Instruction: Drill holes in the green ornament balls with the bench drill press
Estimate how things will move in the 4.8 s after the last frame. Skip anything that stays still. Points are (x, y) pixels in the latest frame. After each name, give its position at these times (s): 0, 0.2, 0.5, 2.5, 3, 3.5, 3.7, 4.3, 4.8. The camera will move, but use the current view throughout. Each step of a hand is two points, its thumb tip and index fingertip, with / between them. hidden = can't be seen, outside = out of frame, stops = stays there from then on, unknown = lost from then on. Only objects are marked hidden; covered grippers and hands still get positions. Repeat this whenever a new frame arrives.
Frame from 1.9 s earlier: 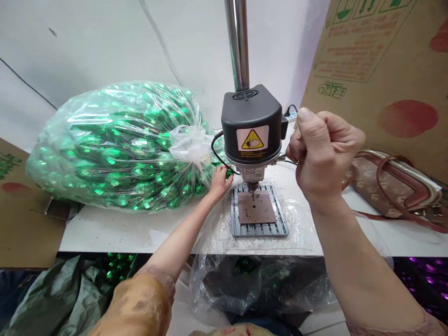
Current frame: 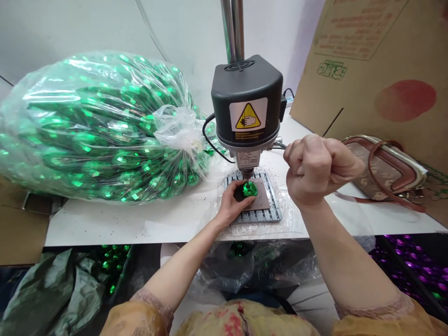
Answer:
green ornament ball: hidden hidden hidden hidden (226, 183) (243, 187) (245, 188) (249, 189) (250, 190)
right hand: (306, 141)/(316, 171) (303, 147)/(316, 177) (299, 156)/(312, 182) (306, 87)/(306, 136) (307, 85)/(305, 133) (314, 84)/(307, 133) (316, 83)/(309, 133) (310, 101)/(310, 147) (308, 141)/(318, 172)

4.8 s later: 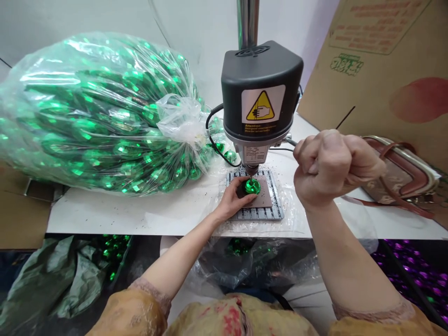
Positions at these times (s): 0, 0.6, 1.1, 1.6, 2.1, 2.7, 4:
green ornament ball: (230, 157) (230, 157) (230, 157) (230, 157) (227, 156) (241, 184) (249, 186)
left hand: (256, 195)/(250, 179) (257, 195)/(249, 179) (255, 198)/(245, 185) (222, 194)/(228, 190) (234, 162)/(234, 152) (240, 182)/(236, 176) (256, 193)/(245, 179)
right hand: (324, 136)/(330, 171) (311, 152)/(313, 183) (326, 79)/(330, 128) (333, 78)/(329, 129) (328, 81)/(327, 133) (332, 80)/(325, 131) (334, 80)/(326, 132)

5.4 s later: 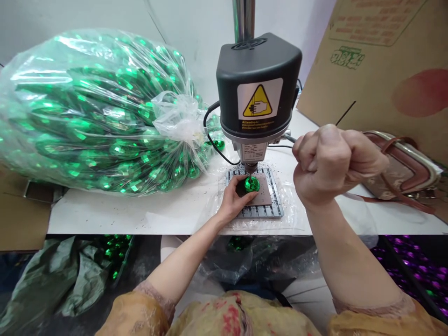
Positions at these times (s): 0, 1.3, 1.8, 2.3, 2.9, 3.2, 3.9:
green ornament ball: (251, 185) (249, 249) hidden hidden hidden hidden hidden
green ornament ball: hidden hidden hidden (220, 156) (242, 183) (247, 183) (251, 184)
metal drill press feed lever: (292, 140) (294, 131) (292, 129) (295, 127) (297, 132) (297, 132) (294, 137)
left hand: (258, 193)/(248, 178) (253, 265)/(255, 249) unknown
right hand: (322, 129)/(327, 166) (325, 66)/(325, 118) (328, 69)/(325, 122) (326, 69)/(323, 124) (336, 62)/(323, 123) (335, 64)/(323, 124) (331, 111)/(331, 159)

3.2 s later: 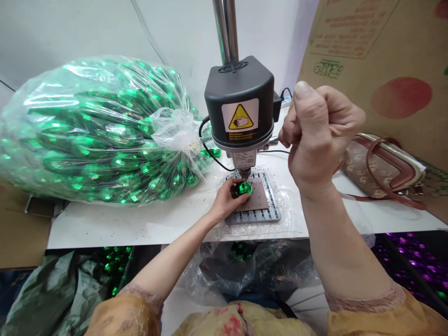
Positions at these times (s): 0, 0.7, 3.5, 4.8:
green ornament ball: (216, 153) (216, 153) hidden (241, 188)
left hand: (249, 194)/(243, 181) (254, 196)/(246, 182) (221, 174)/(226, 166) (243, 189)/(239, 180)
right hand: (300, 86)/(300, 133) (303, 123)/(312, 163) (297, 90)/(301, 137) (304, 90)/(300, 137)

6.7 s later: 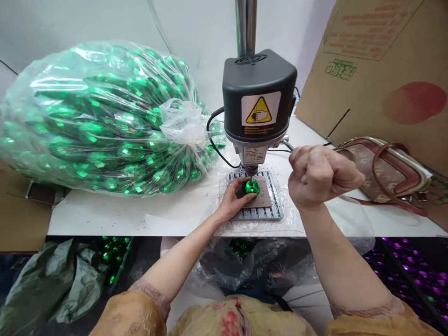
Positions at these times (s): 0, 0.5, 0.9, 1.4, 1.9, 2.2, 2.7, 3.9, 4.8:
green ornament ball: (252, 188) (252, 187) (256, 240) hidden hidden hidden hidden hidden hidden
green ornament ball: hidden hidden hidden hidden hidden (212, 156) (234, 186) (251, 187) (252, 187)
metal drill press feed lever: (290, 147) (292, 142) (293, 133) (291, 132) (291, 131) (292, 131) (293, 133) (294, 138) (290, 146)
left hand: (255, 194)/(250, 179) (256, 192)/(249, 179) (256, 250)/(260, 239) (213, 169)/(223, 164) unknown
right hand: (308, 155)/(321, 180) (313, 126)/(316, 162) (316, 64)/(314, 112) (316, 70)/(315, 115) (317, 71)/(314, 115) (317, 72)/(313, 117) (320, 69)/(315, 117) (324, 95)/(322, 142) (301, 161)/(317, 184)

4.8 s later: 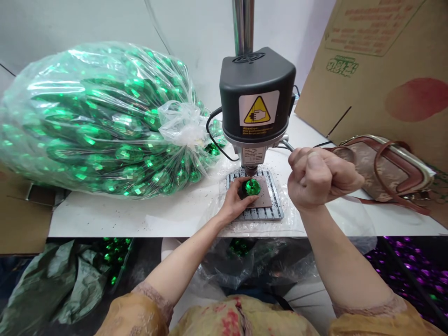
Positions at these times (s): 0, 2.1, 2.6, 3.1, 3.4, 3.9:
green ornament ball: hidden hidden hidden (215, 181) (240, 189) (250, 184)
metal drill press feed lever: (290, 147) (293, 138) (295, 142) (295, 143) (296, 142) (299, 141)
left hand: (258, 196)/(250, 179) (219, 155)/(221, 148) (226, 149)/(224, 144) (225, 183)/(215, 171) (237, 185)/(235, 178) (252, 188)/(246, 176)
right hand: (301, 161)/(317, 184) (324, 94)/(320, 144) (331, 87)/(325, 137) (331, 92)/(325, 138) (336, 90)/(323, 137) (334, 94)/(319, 139)

